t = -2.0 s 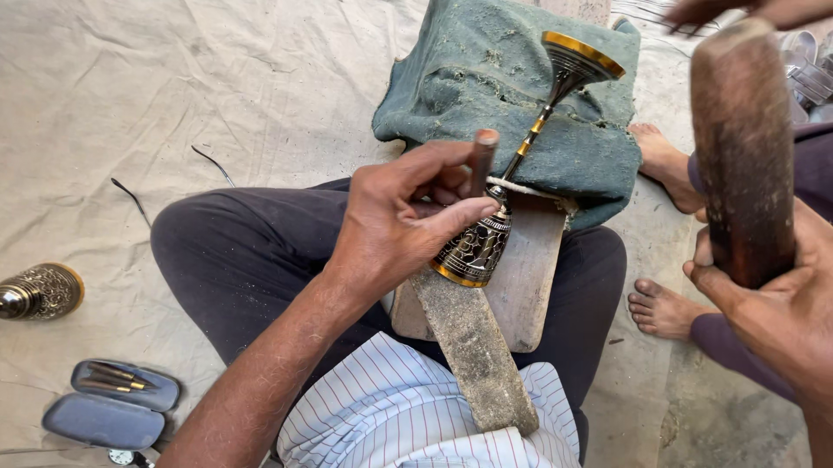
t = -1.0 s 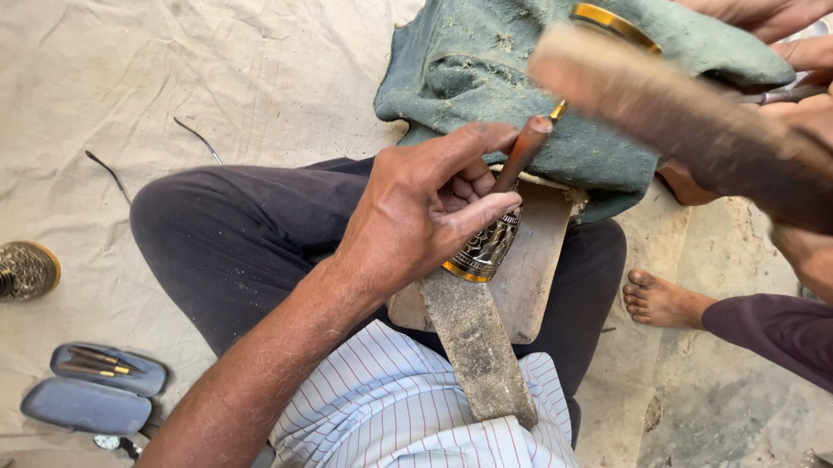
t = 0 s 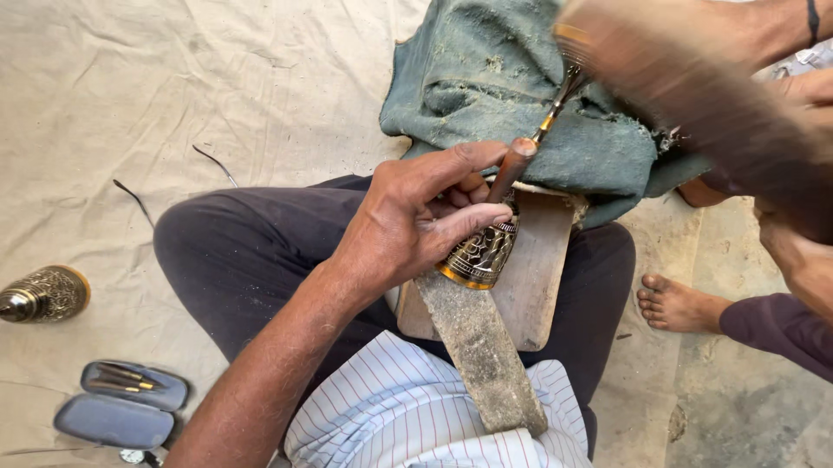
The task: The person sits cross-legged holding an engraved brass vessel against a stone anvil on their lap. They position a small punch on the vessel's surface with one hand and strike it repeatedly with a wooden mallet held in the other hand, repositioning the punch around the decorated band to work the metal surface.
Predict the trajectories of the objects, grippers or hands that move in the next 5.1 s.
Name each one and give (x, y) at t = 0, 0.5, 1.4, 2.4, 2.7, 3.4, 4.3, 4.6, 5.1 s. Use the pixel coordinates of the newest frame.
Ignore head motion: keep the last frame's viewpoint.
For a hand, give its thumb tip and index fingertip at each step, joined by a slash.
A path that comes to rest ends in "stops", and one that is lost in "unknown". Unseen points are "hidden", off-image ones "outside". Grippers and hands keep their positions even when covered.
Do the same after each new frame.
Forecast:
wooden mallet: (734, 115) (784, 100) (682, 172) (687, 142) (766, 326) (689, 236) (696, 226) (701, 218) (641, 304)
small metal punch: (512, 172) (515, 172) (513, 175) (510, 174) (533, 178) (544, 206) (545, 199) (541, 204) (344, 187)
engraved brass goblet: (492, 234) (488, 237) (490, 237) (489, 242) (492, 246) (490, 259) (485, 257) (488, 253) (482, 211)
left hand: (505, 222)/(515, 143) (504, 226)/(520, 148) (502, 223)/(519, 149) (503, 222)/(517, 149) (515, 232)/(544, 160) (523, 243)/(555, 177) (516, 243)/(543, 174) (516, 242)/(549, 179) (387, 211)/(362, 180)

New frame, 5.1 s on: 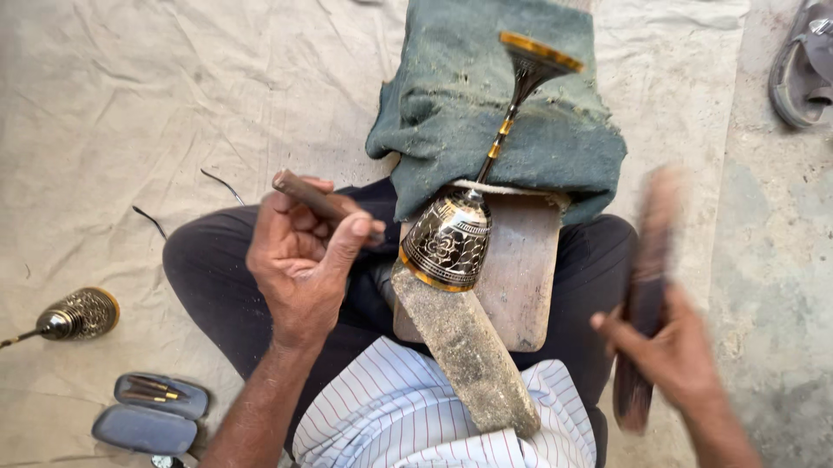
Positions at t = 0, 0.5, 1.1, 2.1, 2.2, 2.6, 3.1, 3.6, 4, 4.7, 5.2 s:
wooden mallet: (647, 299) (601, 331) (553, 365) (553, 365) (553, 365) (558, 337) (602, 333) (719, 302) (715, 170) (729, 148) (738, 133)
small metal punch: (319, 203) hidden hidden (322, 233) (308, 234) (356, 245) (425, 209) (478, 205) (491, 203) (497, 204) (503, 208)
engraved brass goblet: (461, 214) (461, 214) (464, 207) (450, 209) (450, 209) (450, 209) (462, 219) (465, 245) (472, 232) stops
left hand: (363, 222)/(336, 194) (433, 259)/(403, 206) (486, 243)/(447, 184) (363, 215)/(351, 195) (343, 227)/(333, 205) (371, 252)/(368, 223) (440, 240)/(432, 189) (483, 243)/(487, 182) (485, 236)/(483, 177) (490, 237)/(493, 180) (488, 242)/(496, 188)
right hand: (598, 319)/(636, 282) (506, 386)/(519, 336) (451, 399)/(466, 336) (448, 406)/(460, 343) (446, 407)/(458, 341) (542, 349)/(548, 308) (593, 332)/(590, 287) (644, 330)/(665, 275) (723, 228)/(713, 214) (717, 217)/(707, 205) (718, 216)/(708, 204)

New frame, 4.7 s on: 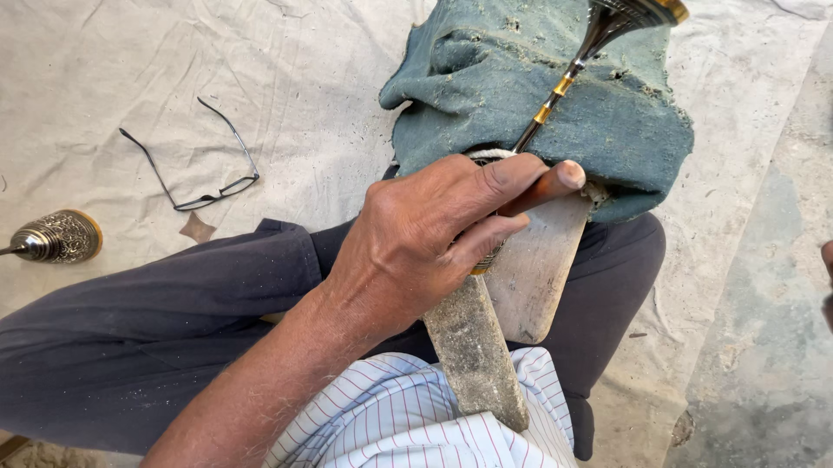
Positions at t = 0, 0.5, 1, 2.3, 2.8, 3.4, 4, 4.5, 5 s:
wooden mallet: (787, 158) (801, 143) hidden (808, 158) (792, 301) (764, 198) (752, 261) (738, 225) (694, 231)
small metal punch: (540, 190) (545, 196) (533, 175) (551, 178) (553, 172) (592, 165) (605, 185) (608, 190) (601, 195)
engraved brass goblet: (495, 214) (497, 212) (487, 233) (487, 237) (486, 238) (542, 100) (534, 103) (540, 104) (484, 249)
left hand: (521, 227)/(544, 159) (518, 232)/(544, 170) (514, 222)/(535, 145) (521, 224)/(560, 146) (518, 220)/(558, 148) (567, 198)/(582, 160) (554, 212)/(609, 167) (555, 222)/(610, 169) (551, 226)/(604, 177)
right hand: (759, 234)/(750, 219) (761, 233)/(752, 218) (762, 257)/(756, 243) (757, 261)/(757, 248) (757, 266)/(767, 261) (697, 279)/(714, 266) (690, 279)/(706, 265) (686, 282)/(706, 280) (694, 282)/(712, 272)

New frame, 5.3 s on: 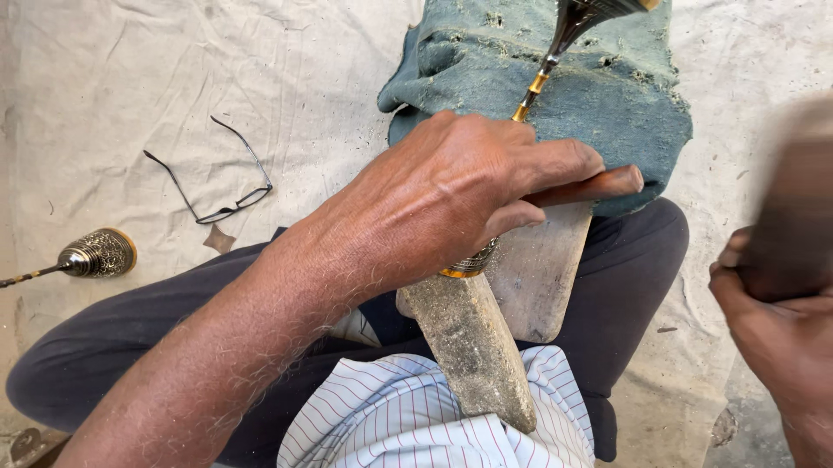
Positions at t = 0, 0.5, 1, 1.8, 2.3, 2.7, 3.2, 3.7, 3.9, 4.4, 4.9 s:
wooden mallet: (794, 208) (797, 212) (729, 200) (727, 190) (808, 250) (766, 192) outside outside outside outside (768, 138)
small metal punch: (588, 189) (586, 186) (578, 180) (573, 178) (573, 173) (565, 189) (529, 148) (539, 142) (544, 141) (535, 140) (537, 146)
engraved brass goblet: (479, 248) (479, 248) (476, 250) (474, 246) (471, 242) (468, 246) (467, 229) stops
left hand: (541, 230)/(593, 169) (532, 228)/(591, 166) (536, 224)/(589, 154) (529, 223)/(581, 152) (533, 225)/(583, 143) (526, 221)/(585, 158) (507, 200)/(535, 111) (510, 201)/(544, 115) stops
right hand: (727, 265)/(741, 258) (722, 262)/(740, 247) (724, 252)/(745, 247) (745, 248)/(767, 230) (754, 257)/(758, 250) (760, 260)/(777, 254) (773, 238)/(779, 222) (801, 215)/(803, 182) (805, 221)/(811, 176) (823, 208)/outside (809, 206)/(819, 175)

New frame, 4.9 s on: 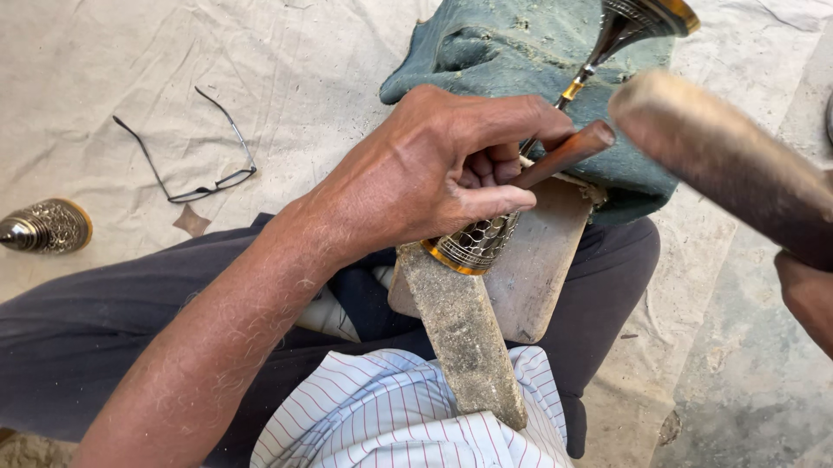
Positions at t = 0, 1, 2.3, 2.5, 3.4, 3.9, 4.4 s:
wooden mallet: (735, 169) (740, 160) (732, 169) (766, 160) (829, 272) (749, 120) (755, 181)
small metal punch: (565, 155) (562, 153) (557, 151) (564, 146) (554, 128) (558, 142) (556, 181)
left hand: (530, 205)/(580, 126) (520, 209)/(565, 132) (527, 205)/(573, 123) (523, 197)/(577, 126) (523, 193)/(561, 113) (526, 201)/(568, 118) (524, 213)/(564, 150)
right hand: (764, 232)/(775, 205) (767, 232)/(771, 226) (760, 223)/(767, 209) (763, 222)/(776, 227) (788, 211)/(799, 219) (778, 223)/(794, 222) (738, 268)/(763, 261)

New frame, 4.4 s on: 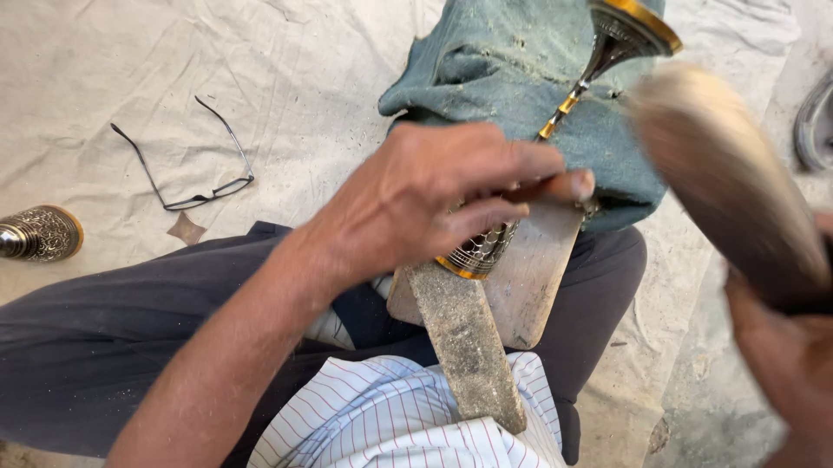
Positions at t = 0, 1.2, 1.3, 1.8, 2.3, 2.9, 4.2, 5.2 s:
wooden mallet: (731, 192) (657, 234) (664, 227) (650, 198) (640, 196) (639, 198) (638, 199) (644, 203)
small metal punch: (553, 189) (308, 179) (311, 179) (312, 183) (294, 175) (301, 175) (305, 172) hidden
engraved brass goblet: (488, 239) (470, 188) stops
left hand: (523, 220)/(561, 160) (339, 177)/(316, 148) (339, 178)/(316, 150) (340, 177)/(309, 152) (358, 163)/(343, 155) (332, 149)/(314, 142) (332, 156)/(318, 150) (349, 147)/(333, 135)
right hand: (719, 275)/(741, 267) (541, 255)/(551, 256) (547, 253)/(555, 253) (553, 251)/(560, 253) (552, 250)/(562, 254) (551, 251)/(563, 256) (548, 250)/(559, 255) (556, 254)/(570, 255)

